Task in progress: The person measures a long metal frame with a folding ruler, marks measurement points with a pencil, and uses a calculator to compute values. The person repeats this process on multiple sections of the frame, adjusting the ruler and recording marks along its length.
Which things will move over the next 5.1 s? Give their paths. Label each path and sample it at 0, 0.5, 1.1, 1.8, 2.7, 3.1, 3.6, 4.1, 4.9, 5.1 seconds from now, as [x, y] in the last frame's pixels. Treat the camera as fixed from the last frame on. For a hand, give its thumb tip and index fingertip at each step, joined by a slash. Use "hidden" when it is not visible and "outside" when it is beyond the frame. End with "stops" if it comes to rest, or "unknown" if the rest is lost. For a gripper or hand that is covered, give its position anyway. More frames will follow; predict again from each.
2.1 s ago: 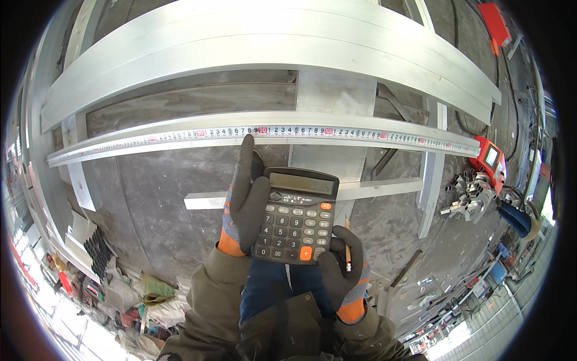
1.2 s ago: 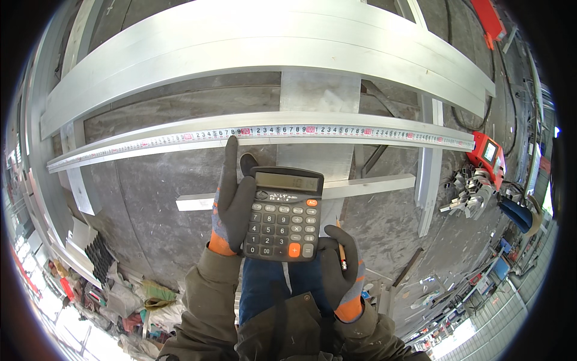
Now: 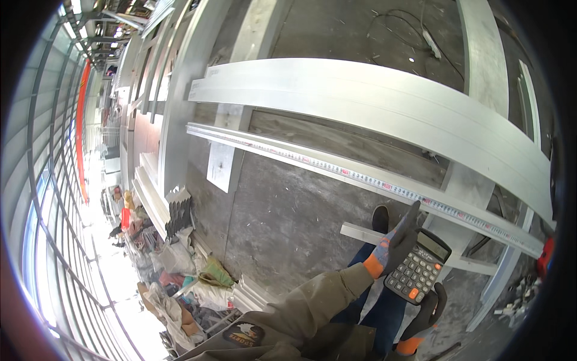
black desktop calculator: [417, 266] [406, 260] [402, 253] [409, 238] [408, 249] [409, 256] [418, 264] [424, 271] stops
wooden pencil with eraser: [436, 304] [430, 300] [447, 302] [468, 307] [450, 311] [460, 298] [474, 275] [467, 239] stops
left hand: [400, 232]/[409, 216] [398, 230]/[399, 199] [395, 226]/[393, 195] [404, 212]/[400, 186] [401, 222]/[397, 190] [399, 230]/[397, 197] [410, 237]/[417, 202] [422, 245]/[432, 211] stops
right hand: [431, 295]/[435, 284] [422, 292]/[428, 282] [441, 301]/[442, 293] [464, 303]/[467, 291] [444, 307]/[443, 300] [461, 298]/[458, 285] [474, 270]/[473, 260] [464, 236]/[467, 228] stops

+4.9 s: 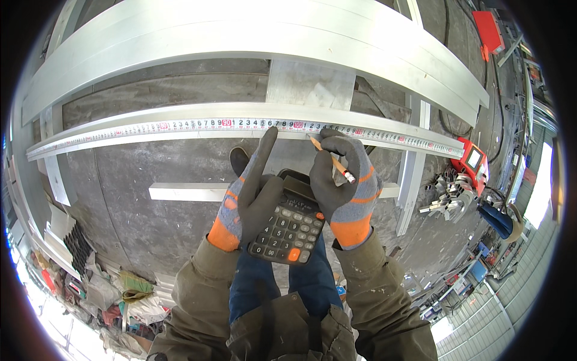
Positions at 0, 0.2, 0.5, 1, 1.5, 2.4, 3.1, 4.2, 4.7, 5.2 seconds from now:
black desktop calculator: [288, 218] [288, 218] [289, 218] [299, 217] [300, 215] [300, 215] [300, 215] [328, 213] [322, 216] [320, 216]
wooden pencil with eraser: [332, 159] [333, 159] [331, 159] [369, 222] [344, 244] [343, 244] [343, 244] [398, 187] [371, 162] [368, 163]
left hand: [275, 185]/[269, 135] [272, 187]/[270, 136] [275, 186]/[269, 136] [273, 185]/[266, 134] [275, 183]/[269, 137] [274, 182]/[275, 161] [269, 177]/[267, 139] [310, 181]/[304, 148] [313, 183]/[311, 178] [310, 185]/[309, 177]
right hand: [326, 155]/[326, 145] [326, 155]/[326, 145] [328, 155]/[326, 145] [355, 219]/[354, 207] [326, 247]/[329, 232] [322, 251]/[329, 229] [325, 251]/[333, 229] [392, 183]/[388, 169] [366, 158]/[367, 145] [361, 158]/[364, 146]

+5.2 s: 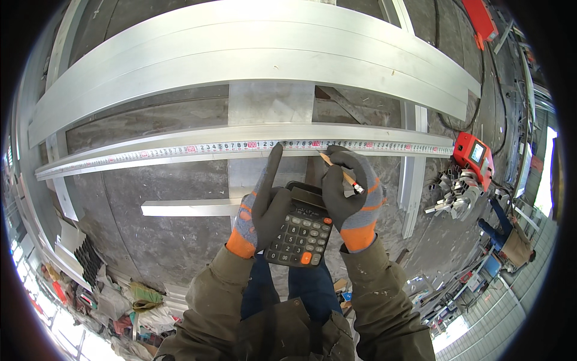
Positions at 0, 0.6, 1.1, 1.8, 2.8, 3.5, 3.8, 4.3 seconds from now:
black desktop calculator: [299, 226] [300, 226] [299, 225] [299, 226] [314, 225] [310, 224] [309, 223] [327, 218]
wooden pencil with eraser: [341, 172] [338, 172] [334, 174] [333, 173] [359, 250] [352, 252] [363, 254] [403, 220]
left hand: [287, 197]/[288, 188] [286, 198]/[286, 188] [286, 198]/[286, 187] [286, 196]/[285, 177] [296, 196]/[283, 157] [286, 194]/[277, 148] [283, 193]/[273, 148] [310, 193]/[300, 159]
right hand: [334, 167]/[335, 156] [331, 170]/[332, 158] [325, 171]/[327, 159] [325, 172]/[327, 158] [350, 243]/[346, 229] [337, 253]/[340, 238] [349, 252]/[340, 251] [402, 216]/[392, 204]

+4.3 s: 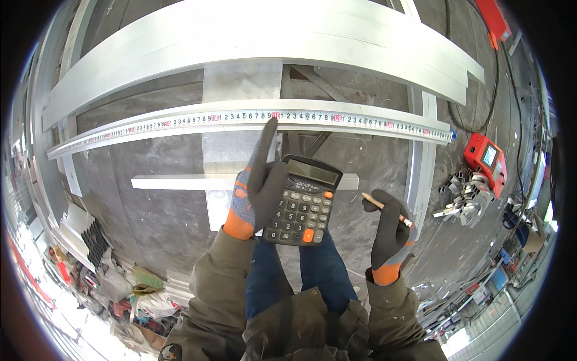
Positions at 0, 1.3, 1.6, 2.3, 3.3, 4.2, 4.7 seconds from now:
black desktop calculator: [301, 200] [302, 208] [301, 209] [307, 206] [310, 204] [334, 225] [338, 223]
wooden pencil with eraser: [388, 209] [344, 156] [345, 152] [369, 230] [415, 168] [391, 143] [392, 141]
left hand: [282, 172]/[276, 139] [290, 176]/[289, 144] [292, 176]/[293, 166] [282, 173]/[279, 126] [282, 174]/[282, 143] [304, 194]/[313, 180] [310, 192]/[318, 177]
right hand: [385, 205]/[375, 191] [338, 152]/[338, 138] [338, 149]/[339, 136] [358, 223]/[358, 208] [403, 175]/[404, 157] [377, 155]/[380, 131] [384, 151]/[380, 132]

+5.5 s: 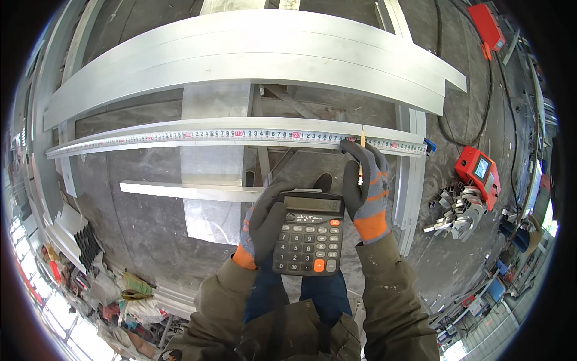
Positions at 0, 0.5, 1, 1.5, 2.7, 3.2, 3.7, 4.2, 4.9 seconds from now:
black desktop calculator: [308, 233] [306, 232] [308, 228] [310, 217] stops
wooden pencil with eraser: [362, 156] [362, 156] [363, 157] [368, 163] [343, 164] [343, 165] [379, 209] [353, 248] [353, 248]
left hand: [282, 205]/[290, 184] [279, 203]/[288, 183] [283, 194]/[288, 171] [293, 180]/[292, 141] stops
right hand: [351, 166]/[347, 145] [351, 165]/[347, 145] [353, 166]/[349, 147] [356, 165]/[352, 146] [337, 165]/[340, 153] [338, 164]/[338, 154] [370, 207]/[366, 193] [335, 250]/[341, 234] [334, 252]/[340, 233]

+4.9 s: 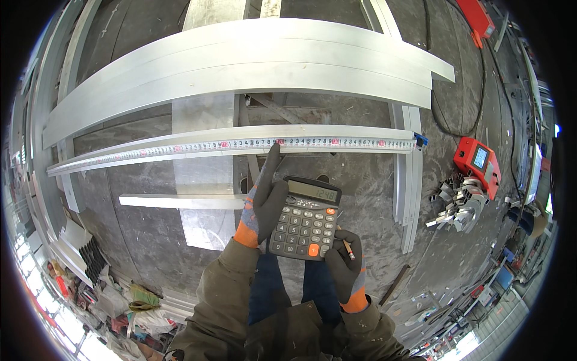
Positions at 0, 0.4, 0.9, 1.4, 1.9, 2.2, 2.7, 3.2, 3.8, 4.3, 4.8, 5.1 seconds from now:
black desktop calculator: [305, 218] [305, 219] [304, 219] [304, 217] [322, 222] [325, 219] [332, 218] [331, 219] [331, 219] [332, 218] [340, 218] [345, 218]
wooden pencil with eraser: [348, 248] [347, 248] [362, 236] [371, 157] [373, 158] [373, 159] [377, 167] [365, 170] [364, 171] [363, 170] [399, 225] [384, 239]
left hand: [282, 185]/[275, 146] [280, 188]/[276, 150] [282, 186]/[283, 188] [278, 187]/[271, 146] [298, 196]/[289, 159] [314, 192]/[307, 152] [325, 189]/[320, 152] stops
right hand: [329, 253]/[334, 234] [328, 253]/[335, 235] [349, 234]/[352, 221] [363, 167]/[360, 151] [363, 170]/[359, 154] [362, 170]/[359, 154] [366, 167]/[366, 150] [360, 166]/[359, 156] [356, 169]/[357, 157] [358, 167]/[357, 157] [387, 215]/[385, 202] [372, 235]/[368, 222]

